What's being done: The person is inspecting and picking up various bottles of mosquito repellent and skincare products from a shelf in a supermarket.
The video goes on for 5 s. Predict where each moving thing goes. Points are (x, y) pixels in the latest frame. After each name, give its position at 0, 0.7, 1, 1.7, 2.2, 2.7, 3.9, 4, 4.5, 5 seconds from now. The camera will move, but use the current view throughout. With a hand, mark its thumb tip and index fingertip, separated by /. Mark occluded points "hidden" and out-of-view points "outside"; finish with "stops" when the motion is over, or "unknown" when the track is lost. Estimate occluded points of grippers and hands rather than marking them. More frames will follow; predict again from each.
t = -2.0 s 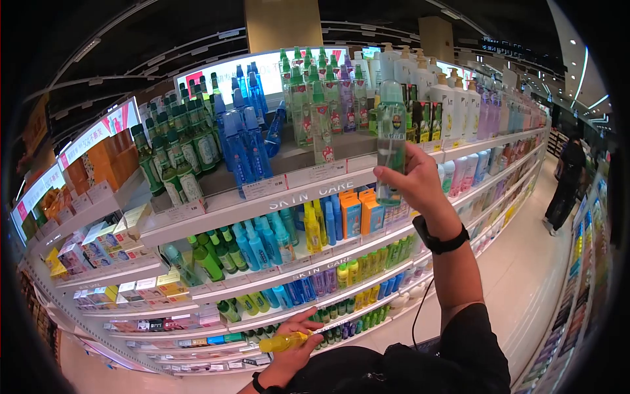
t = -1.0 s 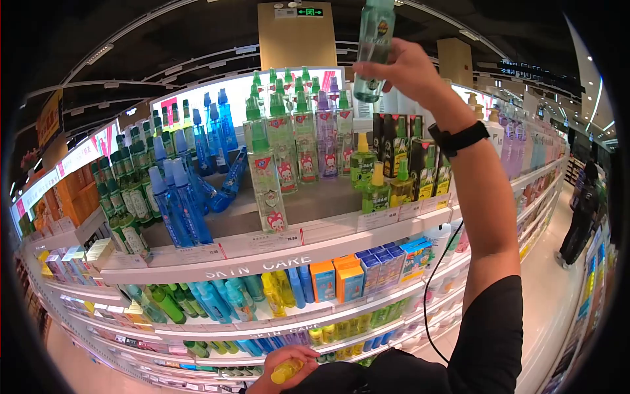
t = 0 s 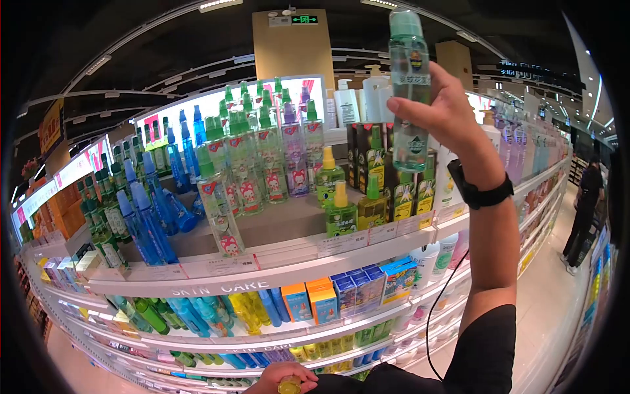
clear green spray bottle with pale green cap: (411, 94) (399, 102) (422, 100) (445, 94) (429, 90) (390, 96) (338, 367) (314, 383) outside outside
yellow spray bottle: (289, 385) outside outside outside outside outside outside outside outside outside
left hand: (316, 385)/(307, 383) (310, 392)/(302, 388) outside/(303, 390) outside outside outside outside outside outside outside
right hand: (393, 104)/(392, 73) (377, 107)/(380, 79) (410, 84)/(401, 60) (437, 87)/(423, 64) (412, 84)/(407, 56) (368, 105)/(369, 73) (343, 385)/(346, 340) outside/(320, 355) outside outside

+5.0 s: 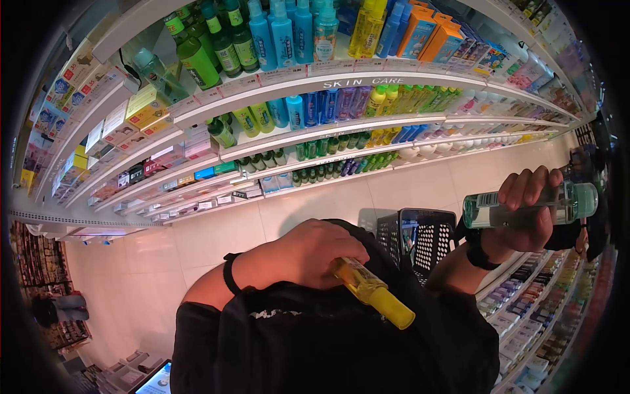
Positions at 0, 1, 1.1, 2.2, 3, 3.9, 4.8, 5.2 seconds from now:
clear green spray bottle with pale green cap: (529, 207) (563, 232) (563, 230) (524, 294) (536, 273) (533, 260) (539, 248) (539, 250)
yellow spray bottle: (372, 292) (482, 306) (483, 308) (383, 366) (397, 338) (396, 320) (385, 316) (386, 323)
left hand: (350, 280)/(360, 262) (458, 301)/(469, 290) (459, 305)/(468, 293) (353, 359)/(359, 352) (382, 348)/(381, 331) (380, 333)/(386, 316) (379, 324)/(386, 306) (378, 328)/(384, 314)
right hand: (543, 218)/(552, 175) (572, 239)/(577, 216) (572, 237)/(576, 214) (534, 302)/(548, 271) (543, 274)/(550, 250) (538, 259)/(542, 237) (540, 247)/(543, 225) (543, 249)/(544, 227)

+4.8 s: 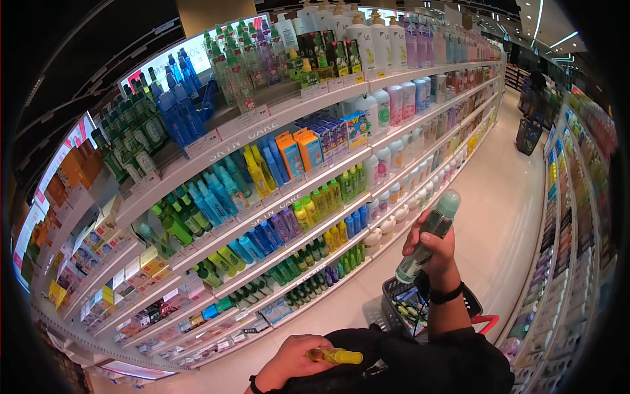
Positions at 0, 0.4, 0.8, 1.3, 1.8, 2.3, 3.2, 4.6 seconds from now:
clear green spray bottle with pale green cap: (428, 237) (426, 239) (429, 247) (445, 259) (435, 259) (433, 260) (392, 284) (207, 301)
yellow spray bottle: (335, 356) (337, 360) (345, 365) (360, 371) (355, 370) (353, 372) outside (208, 326)
left hand: (333, 363)/(331, 348) (333, 366)/(330, 353) (336, 372)/(332, 358) (346, 380)/(337, 365) (339, 380)/(334, 366) (339, 381)/(331, 367) outside (219, 318)/(206, 316)
right hand: (424, 237)/(421, 219) (423, 237)/(420, 221) (428, 243)/(424, 226) (460, 244)/(443, 232) (458, 241)/(433, 233) (464, 244)/(429, 236) (416, 257)/(383, 257) (206, 320)/(190, 300)

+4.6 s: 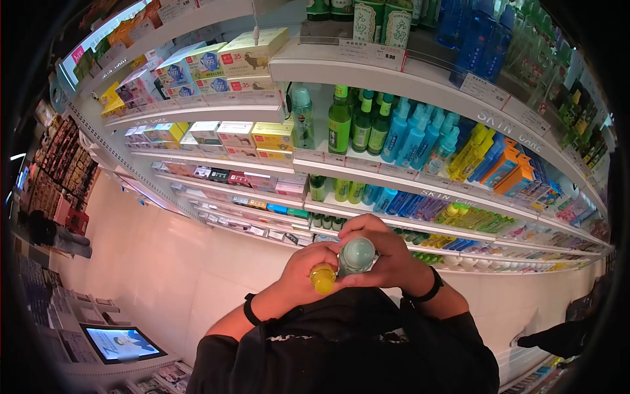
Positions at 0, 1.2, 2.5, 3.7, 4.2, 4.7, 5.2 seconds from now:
clear green spray bottle with pale green cap: (355, 258) (266, 195) (243, 177) (249, 181) stops
yellow spray bottle: (323, 279) (228, 198) (206, 177) (210, 179) (211, 176) stops
clear green spray bottle with pale green cap: (303, 117) (329, 112) (319, 85) (317, 80) (315, 80) (314, 81) (316, 88)
left hand: (347, 280)/(332, 266) (254, 202)/(248, 183) (246, 183)/(234, 168) (251, 189)/(241, 172) stops
right hand: (343, 286)/(340, 246) (318, 125)/(323, 119) (315, 101)/(318, 99) (308, 93)/(331, 87) (307, 99)/(327, 88) (310, 96)/(326, 85) (307, 106)/(327, 96)

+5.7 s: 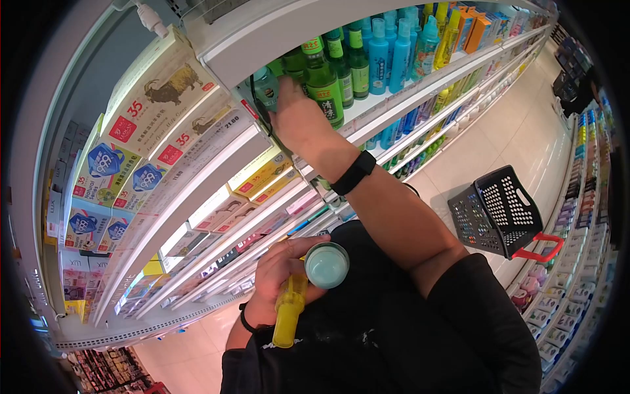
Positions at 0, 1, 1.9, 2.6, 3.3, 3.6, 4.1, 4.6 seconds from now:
clear green spray bottle with pale green cap: (326, 264) (338, 237) (317, 119) (292, 121) (292, 99) (291, 118) stops
yellow spray bottle: (290, 307) (305, 281) (299, 300) (299, 300) (287, 270) (288, 258) (366, 222) (497, 217)
clear green spray bottle with pale green cap: (266, 92) (268, 120) (268, 120) hidden hidden hidden hidden hidden
left hand: (334, 277)/(306, 270) (337, 262)/(313, 253) (328, 269)/(309, 275) (331, 267)/(311, 272) (325, 240)/(308, 247) (323, 234)/(309, 239) (401, 211)/(388, 210) (511, 212)/(506, 209)
right hand: (269, 113)/(284, 85) (342, 269)/(322, 220) (314, 134)/(318, 106) (282, 133)/(287, 103) (292, 104)/(293, 65) (324, 124)/(328, 75) (432, 196)/(429, 179) (491, 215)/(487, 199)

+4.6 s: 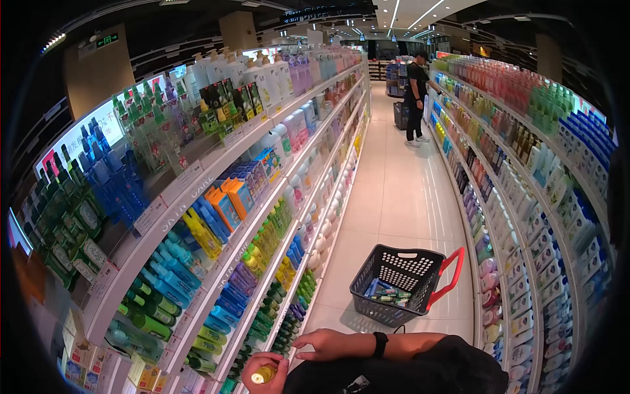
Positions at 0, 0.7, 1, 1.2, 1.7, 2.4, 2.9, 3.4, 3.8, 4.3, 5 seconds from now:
yellow spray bottle: (263, 375) (302, 365) (302, 358) (309, 357) (320, 347) (323, 330) (324, 319) (305, 308) (272, 281) (232, 226) (213, 231)
left hand: (286, 361)/(273, 364) (278, 369)/(307, 355) (290, 371)/(305, 350) (307, 369)/(310, 346) (347, 358)/(328, 349) (338, 344)/(328, 338) (340, 338)/(328, 331) (328, 335)/(314, 330) (278, 311)/(267, 303) (247, 288)/(228, 275) (237, 280)/(218, 272)
right hand: (300, 358)/(295, 347) (343, 381)/(319, 371) (345, 376)/(319, 367) (353, 362)/(327, 365) (358, 367)/(347, 372) (361, 358)/(349, 361) (362, 343)/(350, 348) (332, 340)/(320, 336) (279, 290)/(269, 272) (233, 231)/(229, 220) (214, 236)/(212, 227)

